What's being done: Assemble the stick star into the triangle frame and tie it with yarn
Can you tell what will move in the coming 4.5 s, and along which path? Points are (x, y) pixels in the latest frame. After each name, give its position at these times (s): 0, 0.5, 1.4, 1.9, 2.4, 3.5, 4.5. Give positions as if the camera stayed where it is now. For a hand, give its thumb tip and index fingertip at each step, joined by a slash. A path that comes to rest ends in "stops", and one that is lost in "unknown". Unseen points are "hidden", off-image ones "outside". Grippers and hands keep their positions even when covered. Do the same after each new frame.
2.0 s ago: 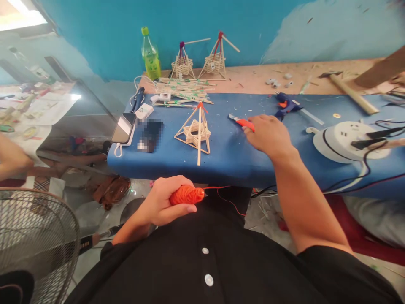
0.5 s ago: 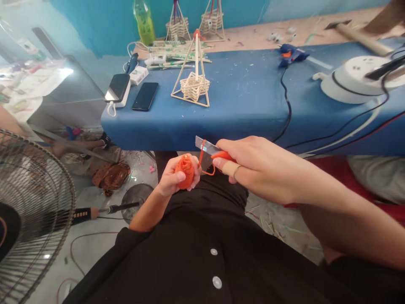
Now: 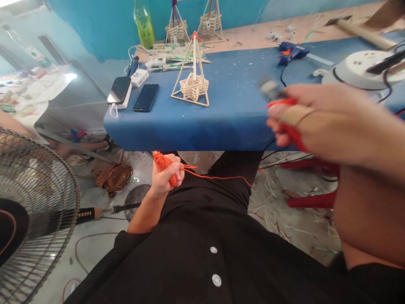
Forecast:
orange yarn spool: (165, 168) (148, 154) (164, 62) (161, 30) stops
orange utility knife: (283, 110) (212, 160) outside outside (224, 69) outside outside
cut length of orange yarn: (218, 177) (190, 161) (261, 100) (223, 117) (208, 132) (218, 114) (242, 49)
left hand: (183, 163)/(175, 179) (159, 150)/(159, 164) (169, 75)/(164, 78) (152, 69)/(155, 82) (214, 129)/(211, 143) (210, 132)/(209, 89) (186, 77)/(191, 96)
right hand: (262, 114)/(276, 127) (192, 168)/(200, 168) (270, 91)/(273, 97) (226, 117)/(225, 124) (206, 128)/(211, 139) (205, 98)/(203, 116) (242, 10)/(241, 21)

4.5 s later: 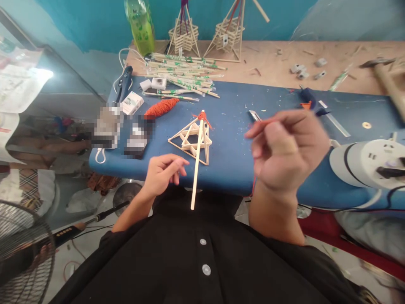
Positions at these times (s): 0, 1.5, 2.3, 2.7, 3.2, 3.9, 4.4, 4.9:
cut length of orange yarn: (255, 173) (229, 174) (251, 162) (251, 153) (239, 152) (230, 156) (233, 159) (233, 153)
left hand: (185, 159)/(189, 166) (206, 138)/(205, 137) (185, 129)/(186, 138) (187, 107)/(191, 116) (194, 102)/(203, 104) (209, 108)/(205, 117) (216, 114)/(215, 98) (204, 116)/(205, 103)
right hand: (267, 123)/(262, 131) (218, 140)/(201, 140) (219, 126)/(213, 131) (210, 108)/(210, 112) (206, 107)/(209, 109) (210, 106)/(212, 106) (215, 109)/(217, 110) (206, 105)/(210, 104)

